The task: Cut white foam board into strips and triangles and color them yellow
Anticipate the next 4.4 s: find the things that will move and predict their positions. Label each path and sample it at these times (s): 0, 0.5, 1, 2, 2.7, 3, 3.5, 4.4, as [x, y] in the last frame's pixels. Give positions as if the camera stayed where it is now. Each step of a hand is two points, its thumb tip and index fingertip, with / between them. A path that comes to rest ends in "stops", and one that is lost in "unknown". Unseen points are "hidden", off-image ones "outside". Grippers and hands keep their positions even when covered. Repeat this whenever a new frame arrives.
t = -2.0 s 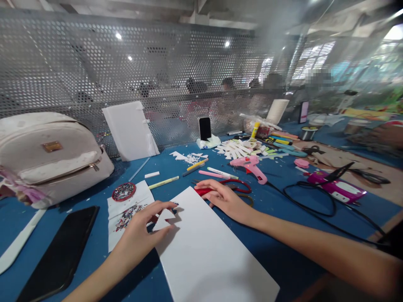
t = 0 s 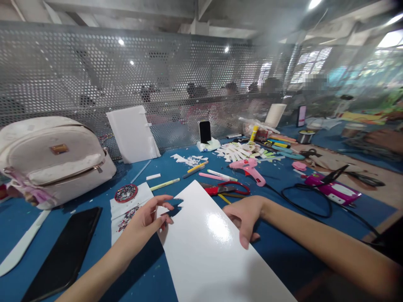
large white foam board with jagged edge: [213, 248] [195, 151] [177, 127] [174, 131] stops
small notched white foam piece: [162, 211] [168, 224] [180, 240] [178, 230] [179, 231] [175, 227] [175, 226] [178, 228]
left hand: [168, 210]/[171, 198] [168, 227]/[184, 211] [188, 242]/[194, 226] [187, 233]/[181, 207] [189, 234]/[180, 220] [183, 227]/[174, 223] [178, 223]/[176, 221] [180, 226]/[178, 226]
right hand: [258, 259]/[232, 245] [212, 148]/[211, 148] [186, 127]/[187, 127] [190, 235]/[187, 226] [183, 235]/[185, 230] [177, 224]/[185, 224] [175, 216]/[182, 220] [178, 219]/[182, 221]

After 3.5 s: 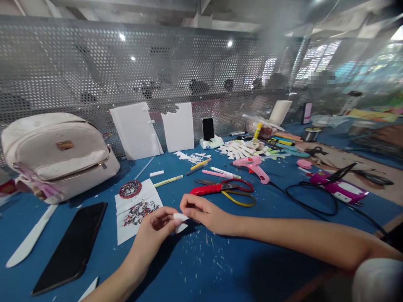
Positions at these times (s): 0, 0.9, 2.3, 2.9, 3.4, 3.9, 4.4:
small notched white foam piece: [180, 221] [183, 223] [185, 226] [185, 229] stops
right hand: [181, 211]/[187, 216] [183, 215]/[187, 217] [179, 214]/[185, 216] [181, 217]/[188, 220] [181, 213]/[187, 215] [185, 222]/[191, 224] [186, 156]/[189, 160]

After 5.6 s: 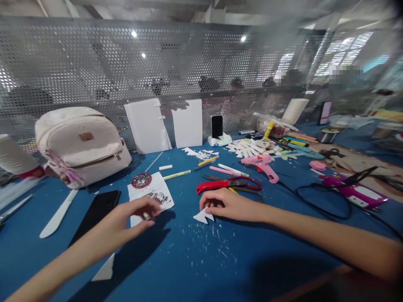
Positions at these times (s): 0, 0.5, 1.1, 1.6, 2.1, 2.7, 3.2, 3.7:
small notched white foam piece: [203, 216] [202, 216] [204, 203] [191, 187] [193, 202] stops
white foam triangle: [106, 269] [115, 262] [185, 231] [180, 225] [173, 224] [165, 228] stops
left hand: [156, 220]/[161, 212] [112, 269]/[122, 259] [186, 233]/[190, 223] [183, 230]/[186, 214] [174, 227]/[175, 217] [182, 173]/[183, 165] [182, 123]/[177, 120] [183, 121]/[179, 119]
right hand: [206, 210]/[202, 211] [206, 209]/[202, 212] [202, 195]/[197, 202] [190, 179]/[184, 180] [194, 206]/[187, 199] [224, 212]/[221, 224] [227, 223]/[226, 227] [225, 222]/[224, 228]

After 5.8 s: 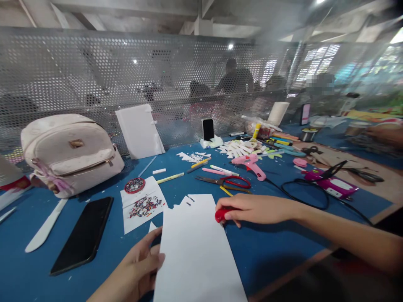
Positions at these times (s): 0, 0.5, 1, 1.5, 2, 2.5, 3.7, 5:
large white foam board with jagged edge: [196, 252] [205, 249] [211, 252] [168, 254] [170, 252] [185, 259] [168, 258] [171, 257]
red utility knife: [224, 214] [222, 192] [232, 199] [237, 178] [249, 181] [252, 189] [250, 241] [245, 263]
left hand: [172, 249]/[167, 226] [178, 253]/[174, 226] [181, 256]/[183, 233] [155, 228]/[159, 211] [157, 221]/[166, 215] [157, 232]/[174, 230] [212, 298]/[216, 254] [208, 286]/[214, 252]
right hand: [224, 215]/[221, 222] [219, 193]/[219, 197] [226, 209]/[228, 204] [227, 176]/[224, 179] [228, 185]/[233, 189] [224, 193]/[224, 197] [224, 233]/[219, 228] [256, 276]/[255, 287]

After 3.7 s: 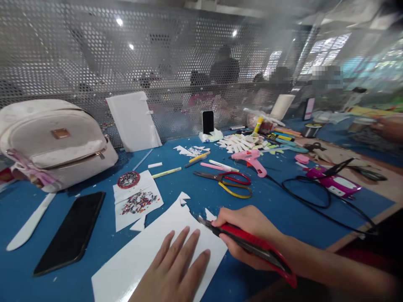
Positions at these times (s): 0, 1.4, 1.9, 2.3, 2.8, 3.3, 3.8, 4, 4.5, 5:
large white foam board with jagged edge: [161, 260] [164, 258] [164, 258] [164, 258] [170, 258] [184, 265] [200, 270] [192, 267] [187, 266] [187, 266]
red utility knife: [251, 244] [243, 266] [245, 254] [247, 245] [249, 234] [241, 224] [242, 207] [237, 202] [211, 198] [230, 193]
short white foam strip: hidden hidden [219, 230] [219, 230] [221, 232] [227, 227] [221, 204] [218, 199] [194, 199] [186, 204]
left hand: [207, 301]/[212, 255] [203, 289]/[211, 253] [202, 288]/[211, 254] [206, 296]/[212, 254] [177, 295]/[174, 222] [177, 272]/[180, 227] [196, 271]/[199, 226] [185, 223]/[187, 204] [195, 196]/[192, 189] [181, 204]/[188, 203]
right hand: [222, 235]/[217, 229] [255, 281]/[253, 292] unknown

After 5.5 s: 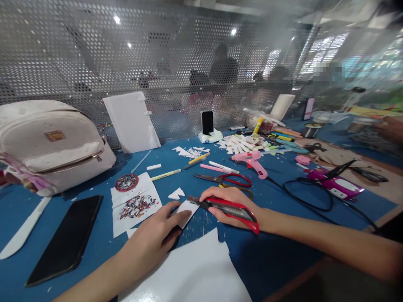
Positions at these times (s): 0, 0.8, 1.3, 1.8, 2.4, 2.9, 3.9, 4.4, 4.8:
red utility knife: [228, 211] [221, 208] [225, 219] [249, 234] [224, 218] [229, 224] [225, 199] [223, 186] [208, 185]
left hand: [174, 228]/[191, 215] [182, 226]/[191, 217] [183, 225]/[190, 217] [183, 225]/[191, 219] [182, 226]/[190, 218] [183, 225]/[191, 219] [181, 224]/[191, 218] [175, 221]/[188, 215] [173, 221]/[185, 218]
right hand: [210, 210]/[202, 202] [207, 208]/[196, 206] [210, 214]/[200, 214] [232, 229]/[220, 229] [209, 215]/[199, 212] [214, 220]/[204, 216] unknown

